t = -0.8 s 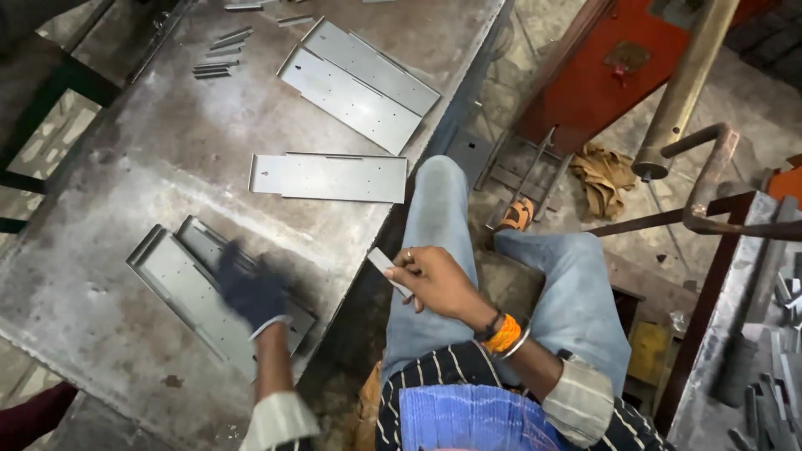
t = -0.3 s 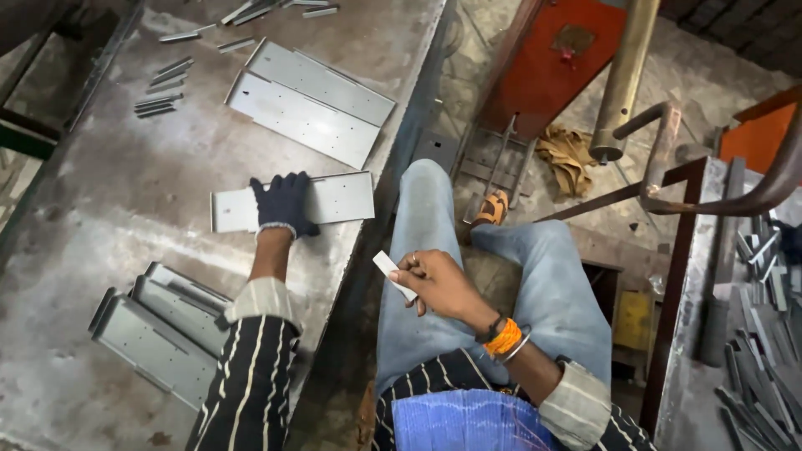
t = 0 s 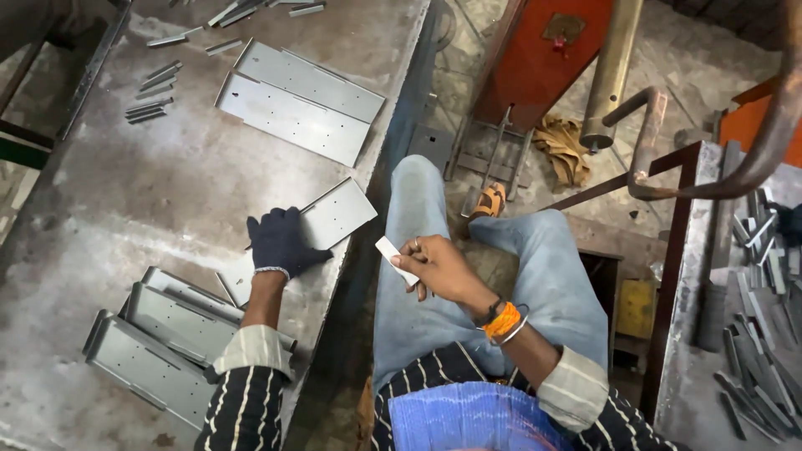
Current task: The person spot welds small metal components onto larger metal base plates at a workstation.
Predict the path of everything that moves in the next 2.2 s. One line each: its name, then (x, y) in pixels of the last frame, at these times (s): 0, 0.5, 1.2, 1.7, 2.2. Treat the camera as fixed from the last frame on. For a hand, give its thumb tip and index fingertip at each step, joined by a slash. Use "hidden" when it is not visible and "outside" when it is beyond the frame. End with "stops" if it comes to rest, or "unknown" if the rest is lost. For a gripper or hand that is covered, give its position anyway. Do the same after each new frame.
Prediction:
grey metal base plate with holes: (298, 241) (296, 167) (600, 295) (665, 319) (641, 292)
small flat light-grey metal piece: (397, 261) (429, 217) (607, 264) hidden hidden
left hand: (329, 256)/(293, 208) (288, 164)/(275, 151) (549, 244)/(546, 229) (588, 264)/(585, 253) (566, 251)/(561, 234)
right hand: (394, 260)/(398, 268) (427, 221)/(423, 224) (601, 260)/(593, 262) (721, 336)/(745, 339) (719, 330)/(737, 334)

